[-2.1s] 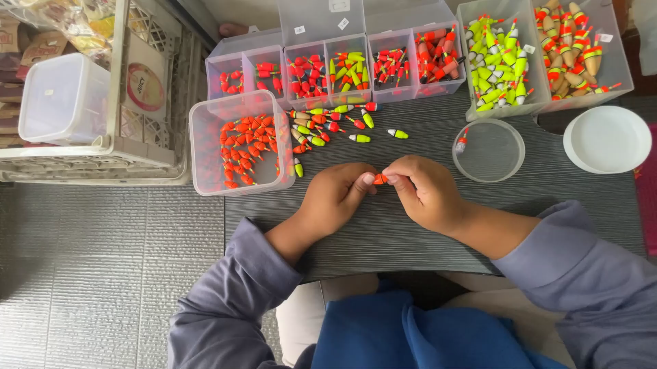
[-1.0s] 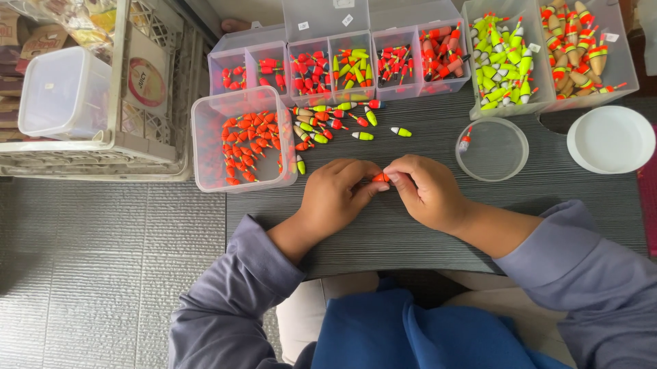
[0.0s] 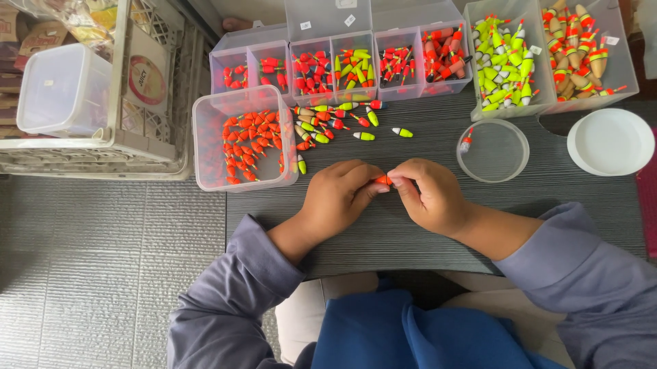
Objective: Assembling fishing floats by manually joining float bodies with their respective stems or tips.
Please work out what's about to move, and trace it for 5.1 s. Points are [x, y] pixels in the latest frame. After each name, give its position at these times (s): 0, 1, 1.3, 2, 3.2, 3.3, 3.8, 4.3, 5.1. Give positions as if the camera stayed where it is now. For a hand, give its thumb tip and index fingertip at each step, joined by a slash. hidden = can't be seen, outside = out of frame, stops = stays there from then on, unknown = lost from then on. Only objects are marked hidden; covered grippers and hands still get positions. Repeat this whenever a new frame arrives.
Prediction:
orange fishing float: [303, 147] [303, 147] [303, 147] [303, 147] [303, 153] [312, 154] [349, 156] [395, 160] [391, 168]
left hand: [386, 185]/[383, 177] [384, 189]/[384, 176] [385, 188]/[384, 179] [377, 185]/[377, 173] [391, 223]/[395, 218] [385, 212]/[388, 203] [390, 183]/[390, 171] [389, 153]/[397, 171] [389, 170]/[392, 171]
right hand: [396, 177]/[390, 175] [397, 180]/[389, 180] [400, 181]/[391, 183] [396, 170]/[387, 164] [304, 155]/[310, 147] [313, 157]/[321, 148] [393, 176]/[383, 172] [408, 152]/[406, 164] [403, 157]/[404, 172]

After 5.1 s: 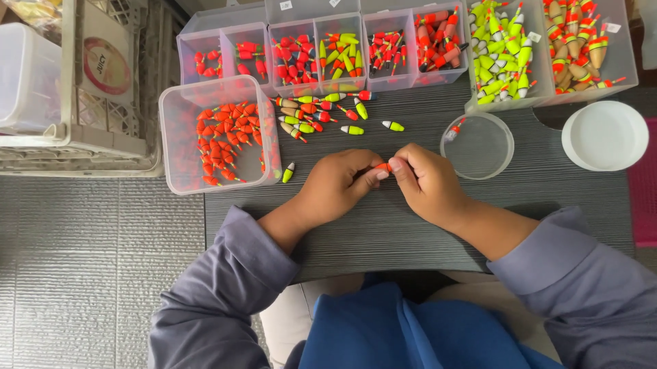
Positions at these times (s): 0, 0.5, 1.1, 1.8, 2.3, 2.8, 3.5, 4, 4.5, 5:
orange fishing float: [383, 168] [384, 169] [380, 170] [385, 170] [383, 168] [387, 170] [246, 146] [227, 161] stops
tan wooden float with striped tip: [291, 130] [291, 130] [291, 130] [291, 130] [291, 130] [291, 130] [291, 130] [291, 130] [389, 179] [380, 166]
left hand: [382, 170]/[384, 171] [385, 176]/[384, 169] [383, 179]/[380, 167] [382, 165]/[387, 168] [387, 179]/[384, 167] [380, 169]/[387, 172] [254, 154]/[231, 150] [368, 203]/[356, 195] [386, 183]/[387, 179] [376, 168]/[380, 164]
right hand: [396, 155]/[397, 171] [396, 156]/[398, 173] [392, 160]/[396, 178] [395, 161]/[397, 178] [396, 161]/[398, 177] [396, 162]/[398, 178] [354, 167]/[354, 166] [305, 144]/[315, 137] [398, 178]/[397, 178] [412, 159]/[412, 156]

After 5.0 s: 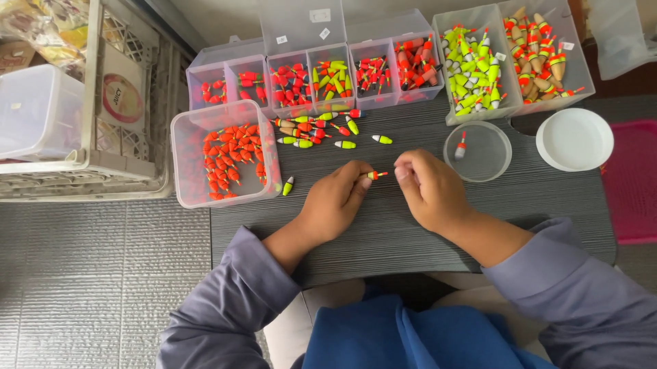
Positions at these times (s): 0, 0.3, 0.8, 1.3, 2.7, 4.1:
left hand: [367, 177]/[371, 173] [372, 186]/[375, 180] [368, 183]/[374, 184] [370, 182]/[374, 183] [373, 183]/[374, 170] [377, 189]/[379, 181]
right hand: [399, 167]/[399, 165] [387, 180]/[388, 188] [389, 179]/[390, 193] [387, 173]/[389, 190] [389, 174]/[387, 189] [393, 173]/[390, 187]

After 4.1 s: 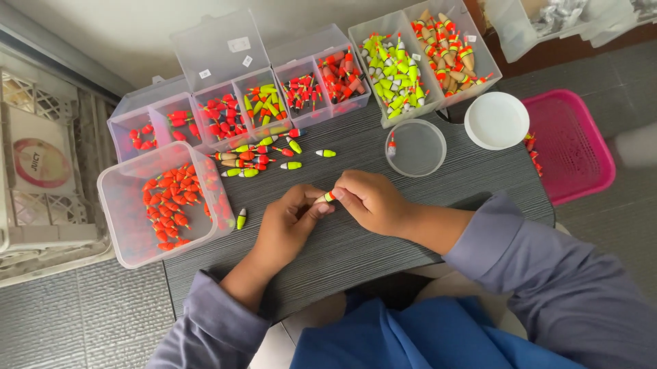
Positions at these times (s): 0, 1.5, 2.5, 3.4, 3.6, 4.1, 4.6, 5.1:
red float with dark stem: [286, 152] [286, 152] [292, 154] [306, 184] [307, 188] stops
left hand: [328, 205]/[328, 196] [299, 189]/[281, 161] [296, 191]/[272, 161] [297, 187]/[295, 186] [299, 188]/[298, 189] [298, 190]/[298, 192] [292, 188]/[294, 191] [290, 188]/[294, 191]
right hand: [338, 187]/[340, 200] [468, 60]/[470, 53] [296, 160]/[296, 150] [304, 190]/[301, 182] [308, 187]/[312, 188] [308, 191]/[312, 191] [306, 192]/[306, 187] [307, 191]/[304, 186]

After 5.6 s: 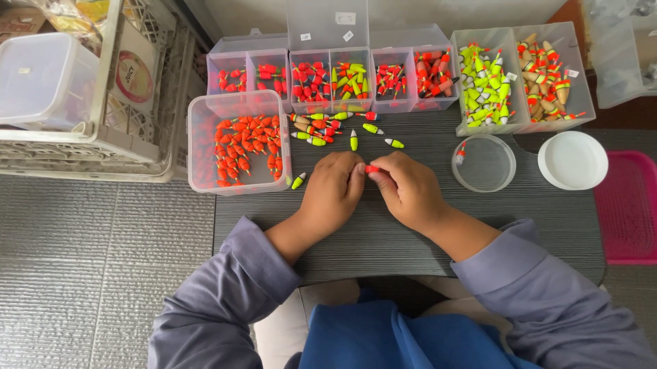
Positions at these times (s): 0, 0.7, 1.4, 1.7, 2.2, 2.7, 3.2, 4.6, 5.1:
left hand: [362, 163]/[365, 170] [363, 164]/[366, 172] [360, 161]/[364, 168] [365, 166]/[364, 172] [373, 163]/[371, 170] [229, 65]/[211, 72] [327, 156]/[328, 134] [376, 161]/[380, 168] [372, 159]/[378, 164]
right hand: [374, 173]/[372, 165] [377, 171]/[376, 173] [372, 174]/[373, 161] [375, 173]/[376, 173] [384, 167]/[383, 170] [384, 172]/[378, 158] [380, 169]/[379, 160] [381, 159]/[389, 166] [383, 157]/[386, 159]

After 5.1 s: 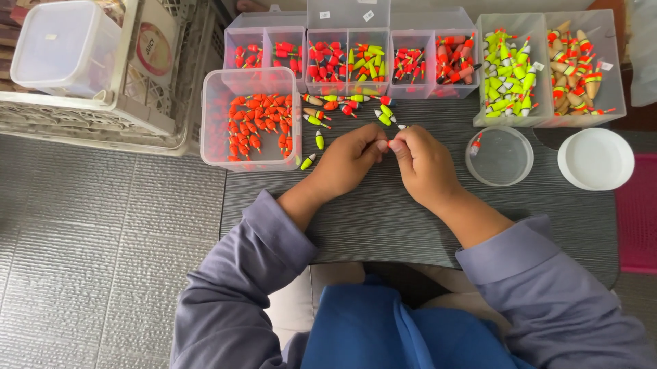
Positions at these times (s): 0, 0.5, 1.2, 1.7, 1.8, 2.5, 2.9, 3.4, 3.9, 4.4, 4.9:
left hand: [383, 143]/[388, 148] [381, 140]/[385, 148] [382, 139]/[385, 149] [380, 135]/[382, 147] [379, 133]/[382, 146] [378, 134]/[380, 147] [379, 136]/[380, 149] [378, 133]/[379, 147] [378, 135]/[379, 149] [301, 83]/[305, 90] [335, 120]/[339, 120]
right hand: [394, 141]/[397, 144] [392, 141]/[393, 140] [389, 143]/[391, 141] [390, 143]/[395, 133] [388, 144]/[392, 136] [390, 146]/[391, 140] [387, 146]/[392, 136] [383, 149]/[388, 142] [386, 147]/[390, 143] [388, 149]/[383, 143] [383, 150]/[383, 141]

